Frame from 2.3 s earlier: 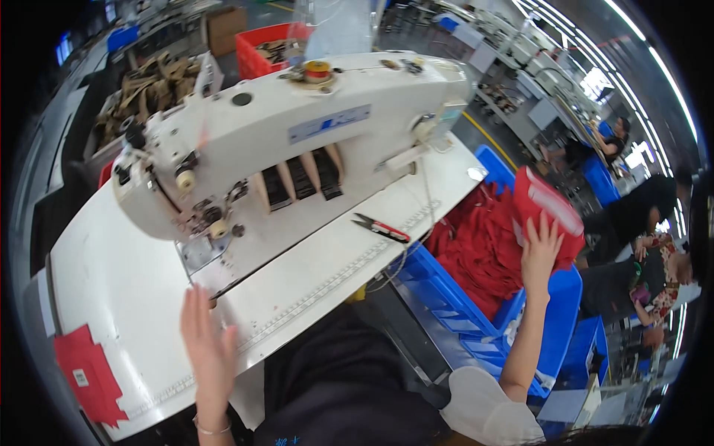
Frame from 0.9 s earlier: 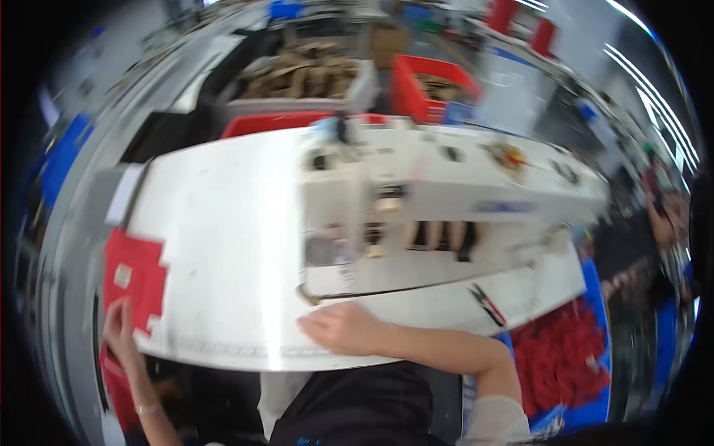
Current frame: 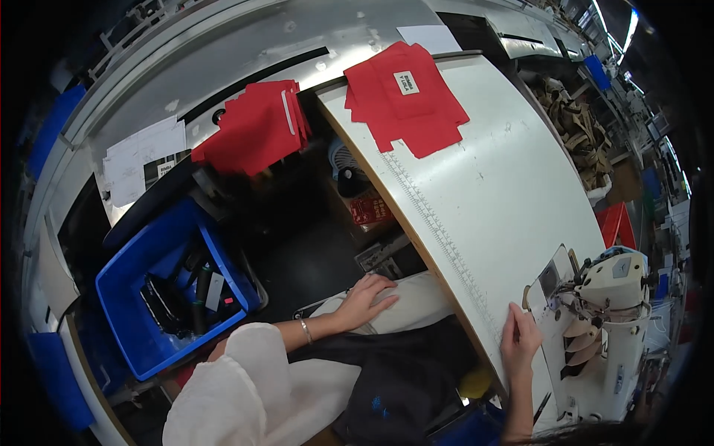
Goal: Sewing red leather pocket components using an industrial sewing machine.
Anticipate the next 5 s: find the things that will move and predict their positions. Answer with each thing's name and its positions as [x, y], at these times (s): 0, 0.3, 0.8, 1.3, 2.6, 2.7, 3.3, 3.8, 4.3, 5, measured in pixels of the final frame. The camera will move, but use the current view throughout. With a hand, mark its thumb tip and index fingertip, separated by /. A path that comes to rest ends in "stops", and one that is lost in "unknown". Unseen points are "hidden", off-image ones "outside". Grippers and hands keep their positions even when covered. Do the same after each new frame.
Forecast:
red panel with white brand label: [406, 98] [406, 98] [406, 98] [408, 96] [463, 238] [463, 238] [463, 238] [463, 238] hidden hidden
red panel with white strip: [254, 125] [254, 125] [254, 125] [254, 125] [258, 130] [258, 130] [281, 117] [450, 306] [471, 245] [467, 260]
left hand: [393, 300]/[392, 290] [441, 317]/[442, 283] [429, 215]/[426, 207] [412, 135]/[409, 131] [284, 105]/[270, 97] [284, 109]/[267, 100] [316, 90]/[331, 89] [464, 325]/[477, 316] [470, 170]/[464, 162] [535, 294]/[528, 291]
right hand: [513, 315]/[513, 306] [506, 316]/[508, 306] [504, 318]/[508, 307] [494, 319]/[501, 307] [491, 340]/[514, 322] [491, 339]/[513, 321] [488, 342]/[510, 320] [468, 350]/[495, 329] [530, 282]/[532, 284] [522, 313]/[528, 306]

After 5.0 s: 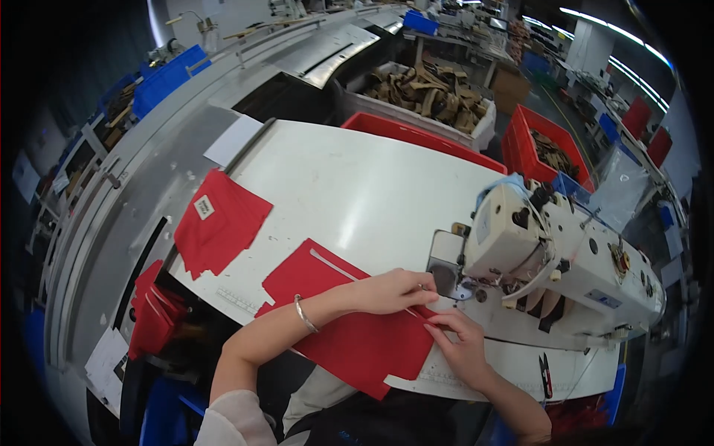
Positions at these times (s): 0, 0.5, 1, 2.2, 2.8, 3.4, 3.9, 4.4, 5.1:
red panel with white strip: [344, 321] [368, 327] [367, 328] [372, 307] [372, 307] [371, 308] [380, 299] [377, 293] [385, 289]
left hand: [428, 305]/[424, 304] [424, 324]/[429, 320] [425, 313]/[428, 310] [435, 312]/[438, 307] [431, 313]/[429, 309] [430, 313]/[429, 309] [437, 297]/[439, 286] [436, 288]/[440, 275] [440, 285]/[446, 271]
right hand: [430, 328]/[431, 319] [431, 336]/[432, 323] [433, 327]/[427, 325] [443, 350]/[439, 331] [439, 355]/[439, 332] [439, 356]/[439, 331] [446, 337]/[445, 317] [445, 343]/[439, 333] [447, 330]/[436, 308]

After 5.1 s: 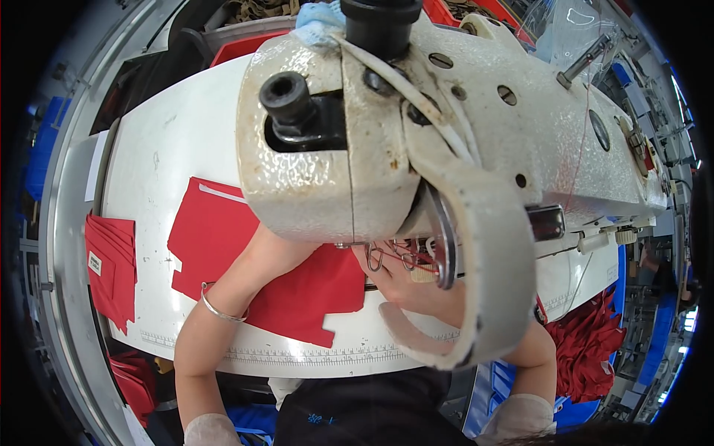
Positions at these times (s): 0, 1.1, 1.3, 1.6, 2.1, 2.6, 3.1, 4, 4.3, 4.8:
red panel with white strip: [264, 263] [263, 268] [266, 267] [266, 266] [265, 253] [267, 251] [264, 250] [260, 254] [264, 253] [253, 239]
black printed care labels: hidden hidden hidden hidden hidden hidden hidden hidden [498, 215] [366, 310]
left hand: [336, 225]/[338, 202] [312, 266]/[334, 255] [325, 266]/[334, 257] [322, 261]/[332, 248] [323, 242]/[335, 229] [325, 241]/[334, 229] [343, 288]/[345, 267] [296, 268]/[306, 247] [340, 329]/[354, 314] [362, 305]/[382, 294]
right hand: [376, 273]/[345, 256] [369, 300]/[363, 278] [373, 300]/[364, 277] [378, 291]/[369, 272] [385, 279]/[369, 270] [379, 277]/[368, 270] [380, 276]/[363, 261] [467, 273]/[465, 252] [495, 228]/[492, 213] [437, 325]/[431, 303]

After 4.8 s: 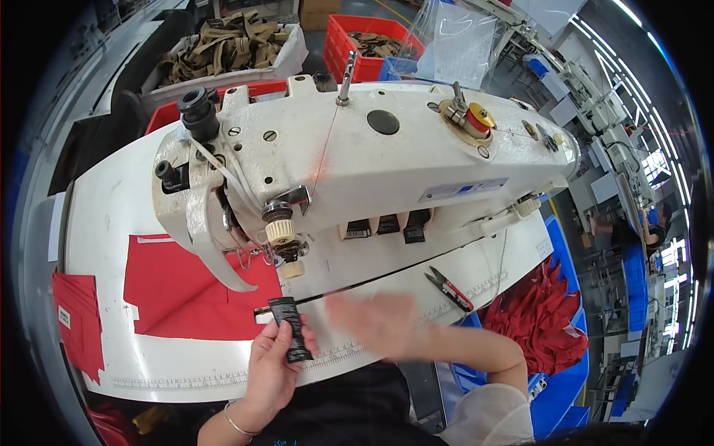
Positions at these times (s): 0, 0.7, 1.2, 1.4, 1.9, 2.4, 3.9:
black printed care labels: [290, 328] [284, 327] [278, 351] [279, 360] [279, 351] [281, 353] hidden
left hand: [284, 323]/[302, 313] [276, 322]/[301, 320] [278, 353]/[295, 349] [281, 361]/[295, 355] [277, 356]/[286, 359] [280, 357]/[286, 365] [241, 277]/[245, 254]
right hand: [355, 330]/[338, 310] [367, 254]/[362, 241] [304, 371]/[285, 342] [299, 373]/[260, 343] [297, 376]/[289, 328] [301, 373]/[293, 331] [295, 298]/[282, 286]

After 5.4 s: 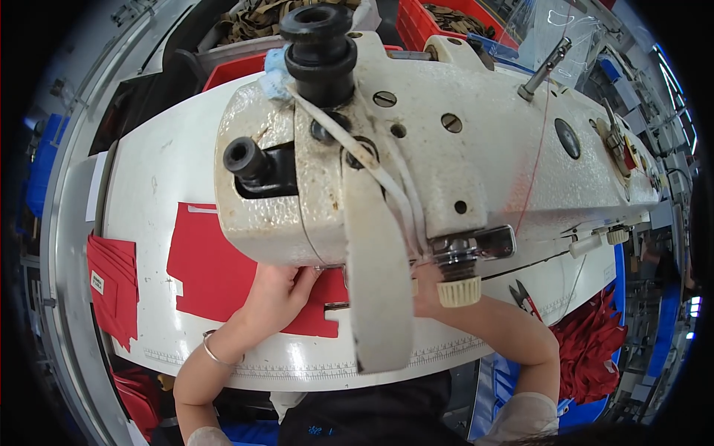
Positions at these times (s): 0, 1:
left hand: [313, 271]/[326, 262] [325, 294]/[336, 273]
right hand: [375, 297]/[368, 284] [380, 306]/[393, 302]

